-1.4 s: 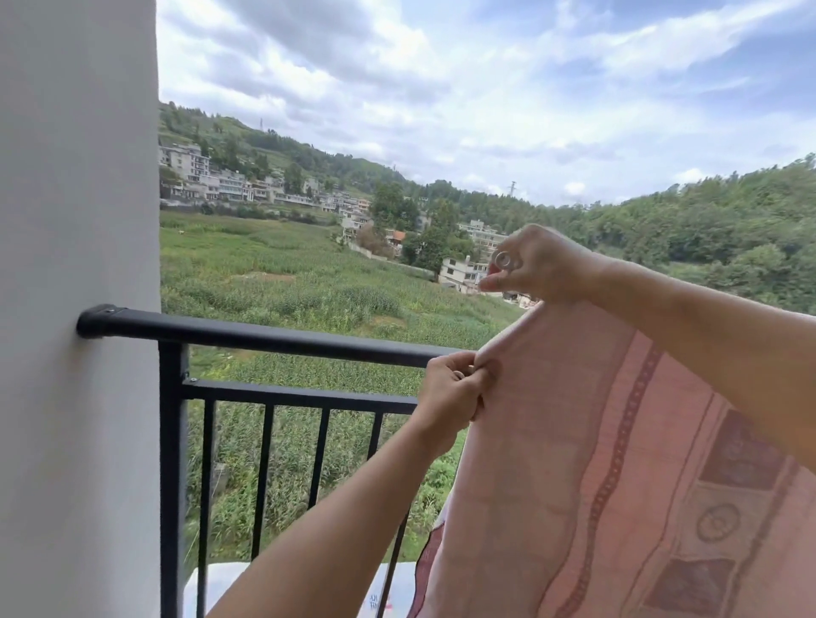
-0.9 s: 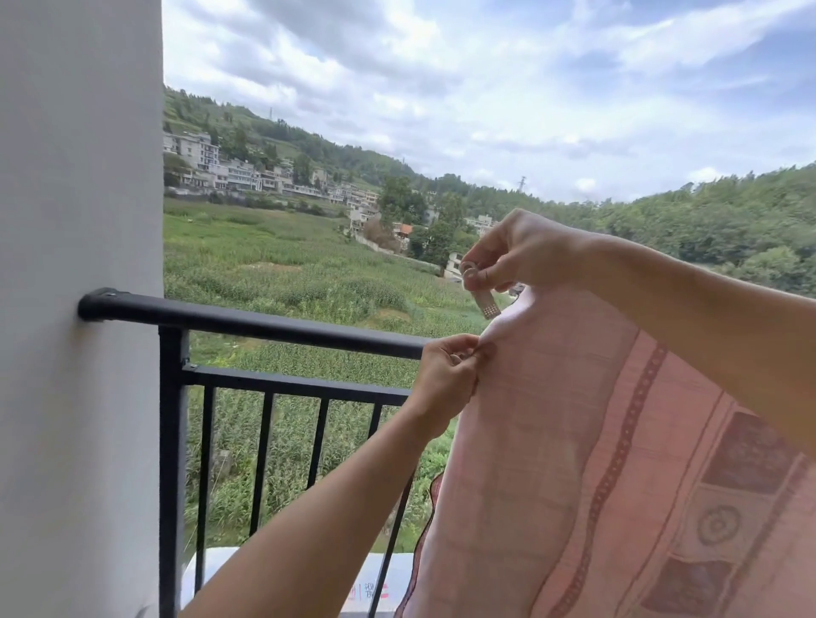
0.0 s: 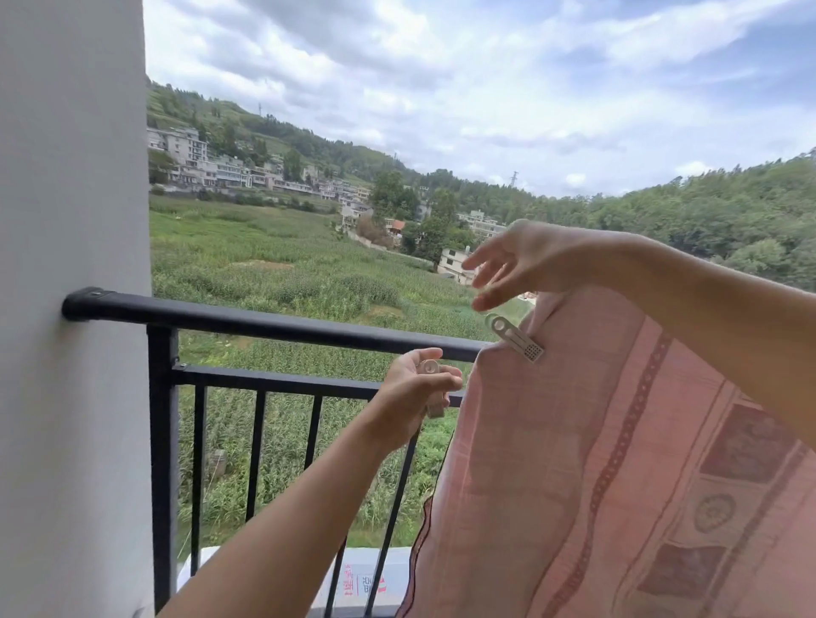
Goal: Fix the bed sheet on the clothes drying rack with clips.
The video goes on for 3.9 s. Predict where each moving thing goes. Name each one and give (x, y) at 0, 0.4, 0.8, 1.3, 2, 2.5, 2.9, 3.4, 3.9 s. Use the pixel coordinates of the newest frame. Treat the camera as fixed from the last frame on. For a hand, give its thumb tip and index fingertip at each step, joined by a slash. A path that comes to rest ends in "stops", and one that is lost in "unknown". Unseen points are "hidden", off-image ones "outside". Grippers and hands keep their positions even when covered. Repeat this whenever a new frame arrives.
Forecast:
pink patterned bed sheet: (612, 465) (612, 465) (612, 465) (579, 476) (518, 498) (540, 510) (541, 519) (534, 547) (552, 534)
gray plastic clip: (435, 386) (398, 493) outside (495, 603) (456, 593) (434, 587) (409, 576) (418, 617) (417, 610)
left hand: (469, 387)/(449, 357) (415, 521)/(415, 490) outside (424, 611)/(424, 592) (407, 608)/(398, 612) outside outside outside outside
right hand: (476, 310)/(463, 275) (474, 459)/(472, 454) outside/(458, 616) outside/(502, 617) (431, 580)/(436, 570) (413, 557)/(431, 553) (404, 567)/(404, 563) (403, 585)/(395, 597) outside/(397, 594)

